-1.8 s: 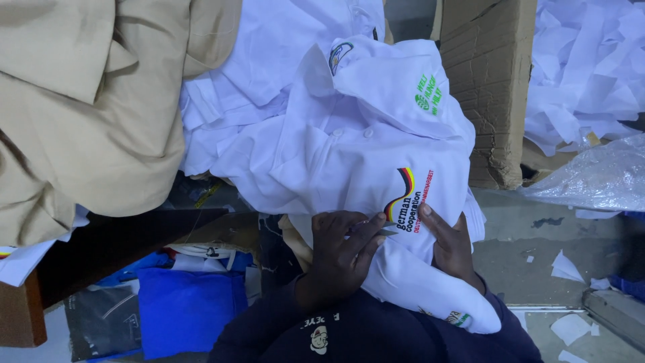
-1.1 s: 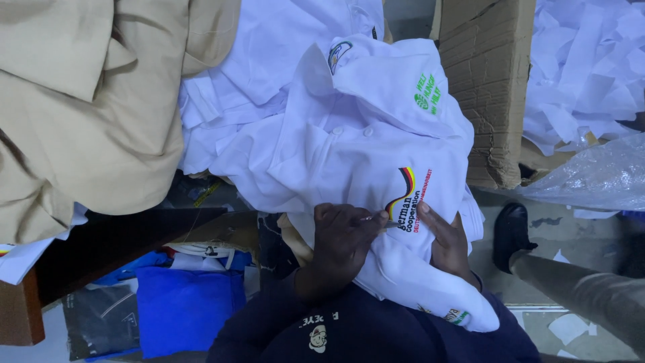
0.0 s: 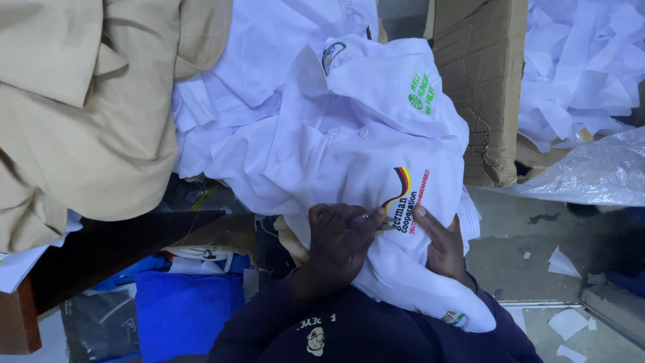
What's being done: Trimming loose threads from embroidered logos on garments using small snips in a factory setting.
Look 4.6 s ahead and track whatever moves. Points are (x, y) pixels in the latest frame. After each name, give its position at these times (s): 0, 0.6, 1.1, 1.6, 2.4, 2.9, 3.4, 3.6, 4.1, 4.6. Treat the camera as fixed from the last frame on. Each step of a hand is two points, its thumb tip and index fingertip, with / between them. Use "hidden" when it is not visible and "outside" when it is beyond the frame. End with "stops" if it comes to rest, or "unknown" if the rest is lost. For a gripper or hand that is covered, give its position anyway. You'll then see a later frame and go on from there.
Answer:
right hand: (422, 208)/(410, 186) (421, 194)/(411, 175) (438, 206)/(430, 190) (441, 207)/(435, 191) (437, 206)/(431, 191) (438, 206)/(432, 191) stops

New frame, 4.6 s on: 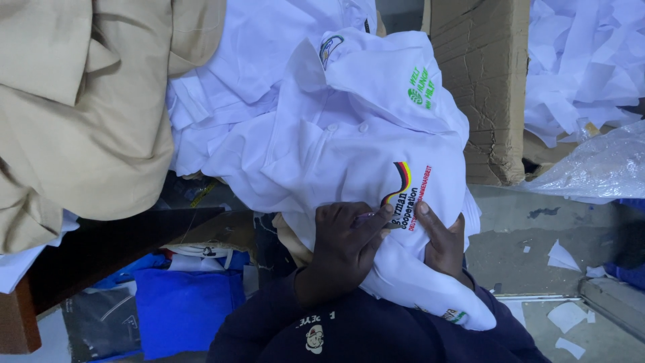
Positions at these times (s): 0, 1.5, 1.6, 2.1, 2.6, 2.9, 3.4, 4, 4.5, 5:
small thread snips: (381, 222) (386, 225) (386, 224) (384, 221) (381, 218) (379, 217) (379, 216) (381, 213) (381, 207) (380, 207)
left hand: (386, 232)/(395, 207) (385, 228)/(389, 209) (383, 227)/(387, 208) (383, 226)/(394, 209) (383, 223)/(392, 207) (383, 222)/(392, 206) (379, 224)/(385, 199) (382, 218)/(389, 194) (380, 211)/(392, 196) (377, 213)/(391, 195)
right hand: (438, 203)/(436, 189) (416, 206)/(417, 186) (417, 205)/(417, 185) (413, 211)/(427, 193) (416, 213)/(428, 191) (414, 211)/(432, 190) (413, 212)/(424, 186) (412, 212)/(422, 182) (411, 216)/(422, 185) (415, 217)/(427, 183)

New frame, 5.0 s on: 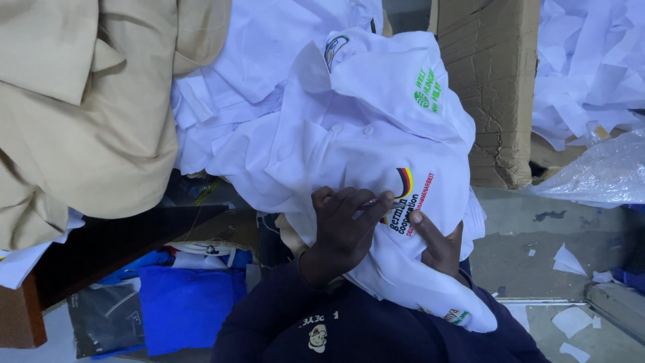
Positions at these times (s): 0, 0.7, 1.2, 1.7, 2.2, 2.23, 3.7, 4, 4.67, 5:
white polo shirt with embroidered logos: (370, 163) (369, 162) (370, 163) (368, 164) (367, 179) (367, 181) (366, 161) (368, 167) (364, 163) (366, 161)
small thread snips: (382, 207) (380, 216) (382, 211) (381, 209) (392, 283) (411, 306) hidden hidden (317, 246) (371, 247)
left hand: (379, 213)/(394, 195) (384, 221)/(390, 199) (382, 218)/(391, 200) (379, 212)/(386, 201) (409, 311)/(412, 282) (415, 325)/(423, 304) (332, 191)/(331, 157) (383, 267)/(422, 253) (338, 235)/(323, 201) (367, 254)/(366, 231)
right hand: (418, 218)/(430, 183) (415, 213)/(425, 184) (423, 212)/(418, 186) (416, 214)/(418, 183) (396, 252)/(393, 220) (396, 251)/(394, 220) (425, 228)/(418, 209) (411, 260)/(426, 230) (425, 224)/(409, 213) (427, 224)/(412, 219)

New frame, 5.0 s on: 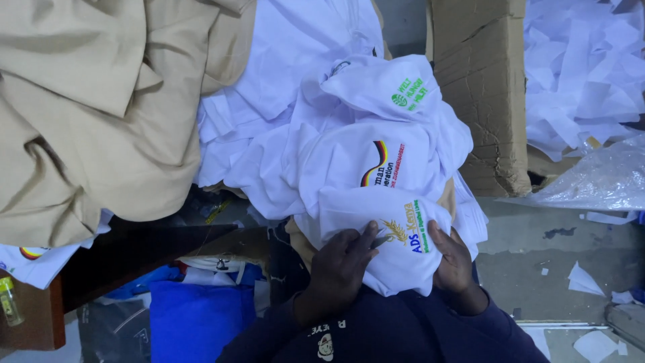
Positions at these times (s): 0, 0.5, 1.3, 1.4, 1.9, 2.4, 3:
left hand: (374, 250)/(373, 225) (375, 248)/(371, 224) (374, 239)/(375, 223) (375, 237)/(376, 222) (378, 235)/(374, 221) (377, 249)/(375, 227) (376, 242)/(378, 226)

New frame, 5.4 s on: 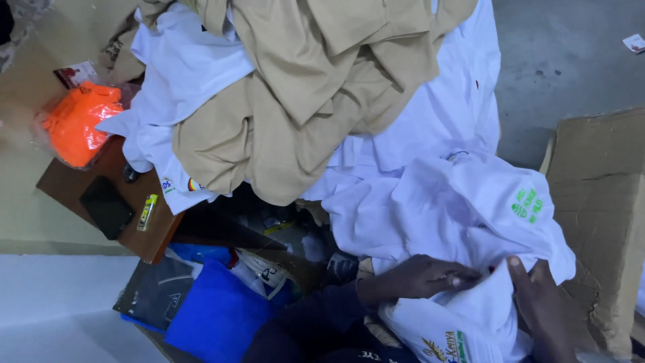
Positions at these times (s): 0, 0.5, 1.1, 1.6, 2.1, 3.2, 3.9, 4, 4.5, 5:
white polo shirt with embroidered logos: (464, 247) (454, 255) (521, 240) stops
small thread snips: (450, 277) (341, 90) hidden hidden (401, 251) (366, 270) (463, 330) (458, 332) (475, 336) (476, 334)
beige polo shirt with embroidered logos: (368, 22) (366, 15) (370, 79) (388, 245) (393, 246) (436, 267) (428, 258) (433, 256) (437, 252) (437, 251)
left hand: (456, 284)/(473, 275) (345, 75)/(357, 62) (392, 246)/(403, 248) (442, 348)/(462, 352) (400, 255)/(412, 248) (412, 267)/(426, 260) (463, 344)/(480, 310) (456, 341)/(475, 309) (457, 332)/(481, 328) (455, 333)/(480, 327)
right hand: (517, 276)/(519, 263) (520, 287)/(527, 263) (586, 289)/(569, 279) (411, 242)/(406, 242) (445, 219)/(418, 229) (518, 331)/(546, 315) (483, 350)/(498, 321) (515, 337)/(511, 310) (511, 333)/(512, 307) (505, 334)/(504, 309)

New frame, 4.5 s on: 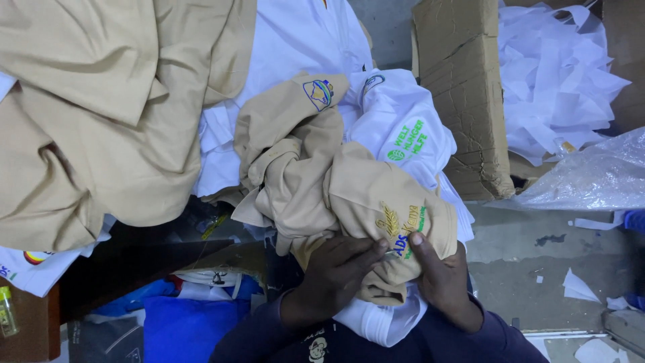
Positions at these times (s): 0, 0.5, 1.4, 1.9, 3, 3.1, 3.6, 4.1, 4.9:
small thread snips: (386, 253) (386, 252) (390, 259) (389, 252) (387, 246) (386, 246) (391, 249) (369, 237) (374, 231)
left hand: (372, 257)/(386, 245) (371, 259)/(385, 245) (379, 262)/(389, 253) (377, 264)/(385, 245) (379, 254)/(387, 233) (377, 254)/(385, 230) (384, 258)/(387, 233) (368, 242)/(369, 224) (367, 244)/(369, 219)
right hand: (414, 234)/(412, 206) (411, 236)/(407, 211) (411, 238)/(408, 212) (418, 239)/(412, 211) (430, 234)/(415, 203) (430, 233)/(415, 202) (427, 234)/(413, 202) (410, 268)/(417, 244) (412, 265)/(413, 238)

